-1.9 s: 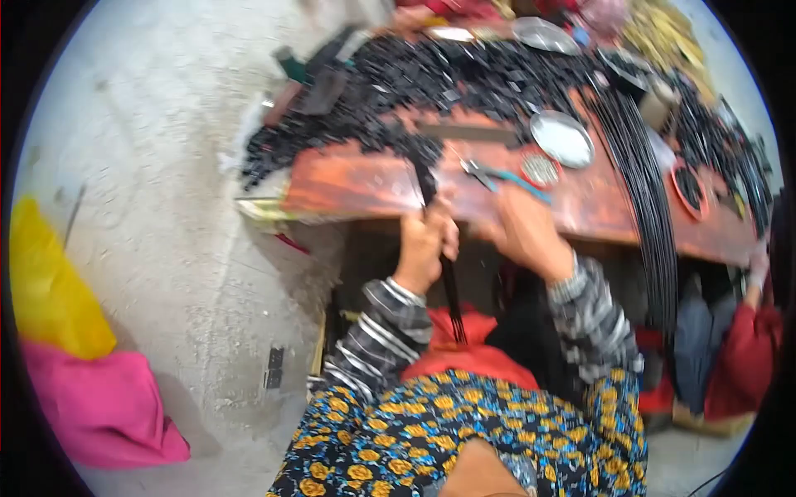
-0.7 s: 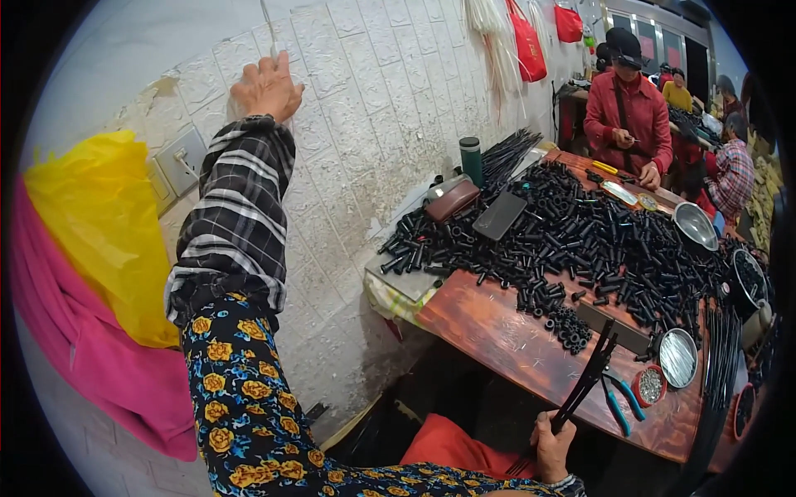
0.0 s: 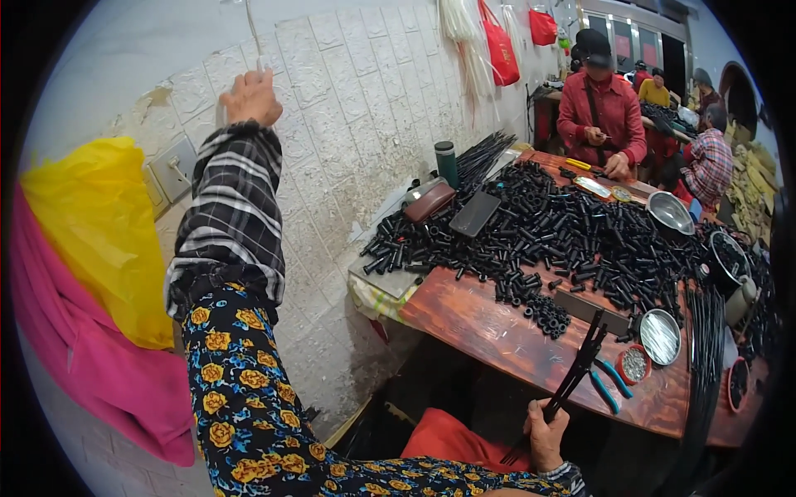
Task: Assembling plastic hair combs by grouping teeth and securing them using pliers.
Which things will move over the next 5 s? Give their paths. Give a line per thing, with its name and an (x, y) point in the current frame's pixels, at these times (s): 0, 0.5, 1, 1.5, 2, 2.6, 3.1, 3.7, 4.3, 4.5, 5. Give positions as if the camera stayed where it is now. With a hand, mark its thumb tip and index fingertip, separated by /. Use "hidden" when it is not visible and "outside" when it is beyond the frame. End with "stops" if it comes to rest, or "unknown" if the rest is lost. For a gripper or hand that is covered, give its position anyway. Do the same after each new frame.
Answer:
bundle of thin black rods: (562, 393) (565, 380) (547, 390) (588, 436) (610, 413) (558, 422) (590, 430) (589, 431) (595, 431) stops
left hand: (268, 101)/(266, 73) (495, 347)/(513, 280) (583, 391)/(587, 351) (496, 314)/(508, 331) (551, 428)/(551, 429) (597, 393)/(605, 360) (613, 402)/(622, 382) (610, 398)/(622, 366) (616, 365)/(624, 380) (604, 364)/(606, 374) (609, 367)/(617, 364)
right hand: (532, 403)/(532, 411) (536, 401)/(537, 410) (528, 420)/(539, 395) (531, 459)/(551, 412) (557, 442)/(566, 431) (518, 472)/(538, 463) (627, 384)/(627, 372) (639, 386)/(646, 374) (597, 393)/(607, 392) (598, 395)/(610, 398) (609, 395)/(616, 400)

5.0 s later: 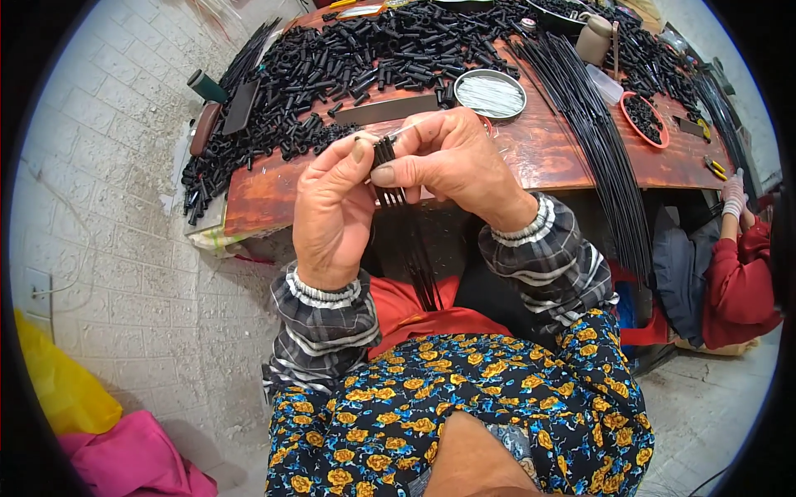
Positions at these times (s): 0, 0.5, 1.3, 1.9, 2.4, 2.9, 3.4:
bundle of thin black rods: (405, 229) (396, 229) (396, 234) (388, 246) (383, 235) stops
thin silver wire: (398, 132) (399, 128) (375, 127) (369, 159) (359, 141) (360, 144) (366, 147)
left hand: (358, 146)/(370, 136) (338, 154)/(354, 146) (337, 157)/(349, 147) (315, 186)/(339, 186) (320, 165)/(331, 151) (318, 169)/(335, 150) (323, 160)/(336, 143)
right hand: (376, 174)/(403, 175) (374, 144)/(371, 158) (372, 182)/(377, 170) (370, 195)/(372, 183) (351, 187)/(357, 179) (346, 179)/(355, 185) (348, 170)/(367, 175)

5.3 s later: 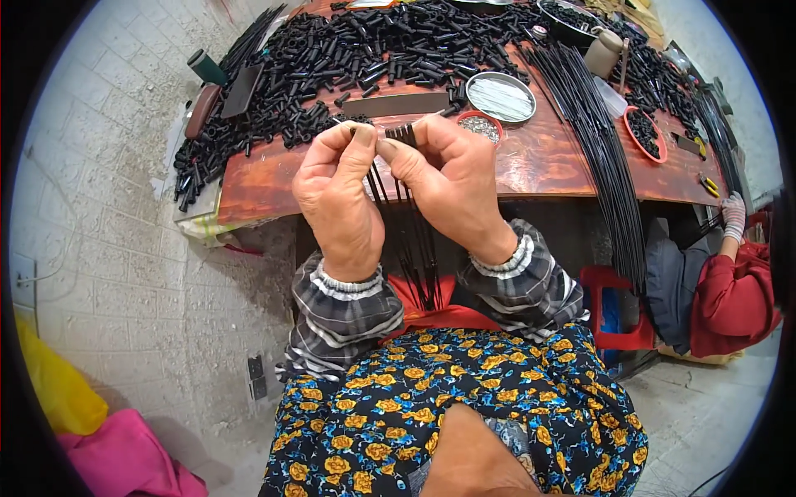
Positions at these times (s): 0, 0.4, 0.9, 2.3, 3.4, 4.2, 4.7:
bundle of thin black rods: (409, 221) (408, 203) (420, 180) (421, 198) (421, 221) stops
thin silver wire: (381, 132) (393, 117) (417, 98) (414, 123) (413, 107) (405, 110) (402, 112)
black plastic ring cap: hidden hidden hidden (340, 104) (389, 106) (380, 114) (375, 117)
left hand: (361, 133)/(360, 126) (372, 137)/(376, 116) (336, 157)/(332, 145) (330, 106)/(342, 92) (370, 96)/(380, 85) (371, 121)/(383, 101) (364, 123)/(376, 99)
right hand: (385, 144)/(409, 164) (396, 127)/(386, 128) (425, 106)/(415, 112) (419, 131)/(407, 139) (385, 142)/(390, 143) (385, 142)/(384, 148) (385, 137)/(392, 157)

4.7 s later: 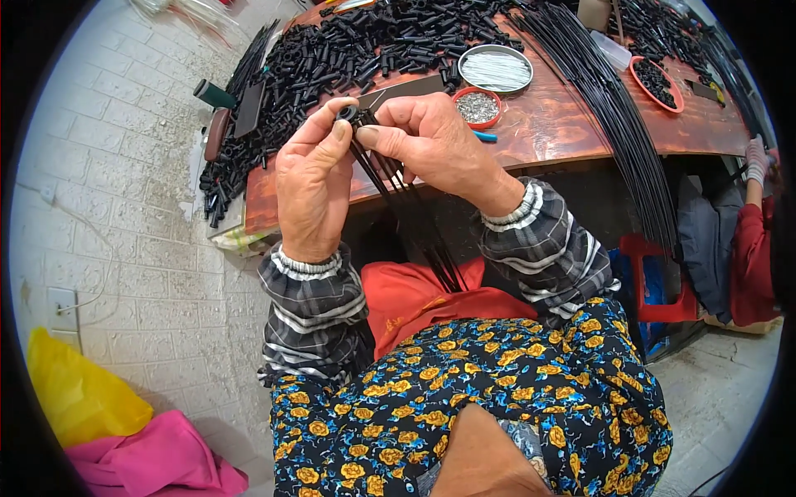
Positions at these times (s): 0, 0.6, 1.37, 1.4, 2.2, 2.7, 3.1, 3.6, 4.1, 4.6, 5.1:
bundle of thin black rods: (407, 209) (413, 223) (405, 263) (405, 263) (420, 208) (421, 203) (423, 204) (412, 205) (404, 204) (398, 236) (400, 229)
thin silver wire: (373, 106) (374, 131) (363, 169) (363, 169) (378, 125) (385, 105) (387, 108) (366, 116) (377, 151) (390, 183) (405, 181)
black plastic ring cap: (348, 116) (350, 142) (337, 199) (338, 198) (389, 105) (401, 99) (405, 100) (376, 104) (356, 154) (372, 183) (390, 184)
left hand: (338, 124)/(348, 99) (329, 158)/(362, 124) (316, 216)/(366, 179) (321, 214)/(367, 177) (372, 131)/(374, 118) (390, 122)/(396, 120) (392, 124)/(395, 128) (375, 116)/(400, 98) (357, 165)/(392, 152) (338, 188)/(392, 197) (367, 184)/(408, 194)
right hand: (361, 132)/(375, 149) (364, 165)/(384, 175) (366, 230)/(390, 228) (366, 229)/(389, 227) (394, 133)/(403, 144) (398, 139)/(412, 140) (410, 142)/(404, 139) (398, 167)/(388, 178) (404, 227)/(405, 229) (404, 206)/(389, 166) (406, 171)/(413, 191)

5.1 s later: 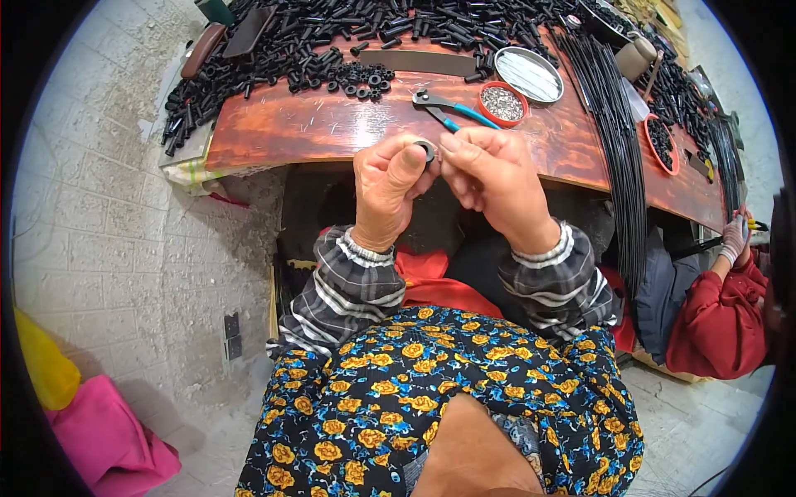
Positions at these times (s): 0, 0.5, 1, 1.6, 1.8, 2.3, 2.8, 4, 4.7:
bundle of thin black rods: (419, 205) (415, 211) (387, 213) (370, 216) (376, 217) (378, 217) (387, 213) hidden hidden
thin silver wire: (439, 154) (435, 165) (374, 175) (353, 162) (359, 162) (364, 154) (375, 153) (409, 210) (396, 193)
black plastic ring cap: (423, 152) (417, 163) (347, 177) (330, 166) (337, 164) (346, 157) (359, 155) (394, 206) (381, 191)
teal-handled pliers: (450, 113) (450, 113) (450, 113) (452, 124) (453, 124) (447, 182) (440, 159) (480, 219) (521, 160)
left hand: (405, 144)/(431, 168) (398, 155)/(429, 177) (309, 174)/(370, 187) (294, 162)/(356, 164) (301, 160)/(362, 164) (314, 147)/(374, 136) (329, 147)/(383, 130) (427, 229)/(423, 180) (419, 220)/(416, 165)
right hand: (445, 144)/(442, 168) (446, 168)/(448, 155) (460, 171)/(462, 132) (466, 168)/(463, 111) (459, 164)/(454, 104) (456, 198)/(444, 169) (437, 176)/(422, 131) (472, 276)/(453, 261) (476, 201)/(478, 154)

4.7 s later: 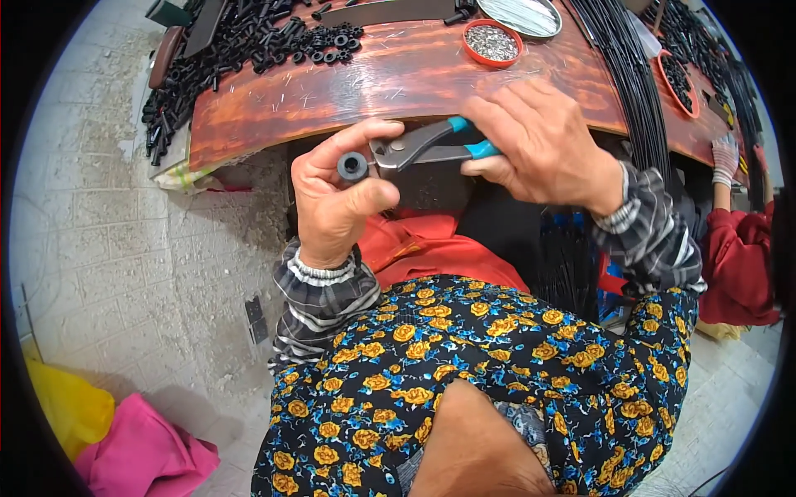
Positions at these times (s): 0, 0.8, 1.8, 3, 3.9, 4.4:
bundle of thin black rods: hidden (385, 192) (377, 200) (406, 158) (444, 170) (442, 172)
thin silver wire: (372, 163) (372, 131) hidden hidden hidden hidden
black plastic ring cap: (352, 165) (354, 133) (346, 127) (376, 106) (420, 101) (391, 106)
teal-handled pliers: (438, 142) (430, 135) (419, 117) (484, 2) (558, 41) (505, 63)
left hand: (398, 193)/(393, 126) (297, 103)/(399, 109) (290, 104)/(374, 96) (366, 113)/(403, 105) (410, 104)/(440, 96) (421, 114)/(419, 88)
right hand: (471, 159)/(466, 103) (468, 163)/(439, 116) (421, 143)/(441, 135) (496, 30)/(489, 24) (503, 74)/(496, 62) (445, 125)/(447, 105)

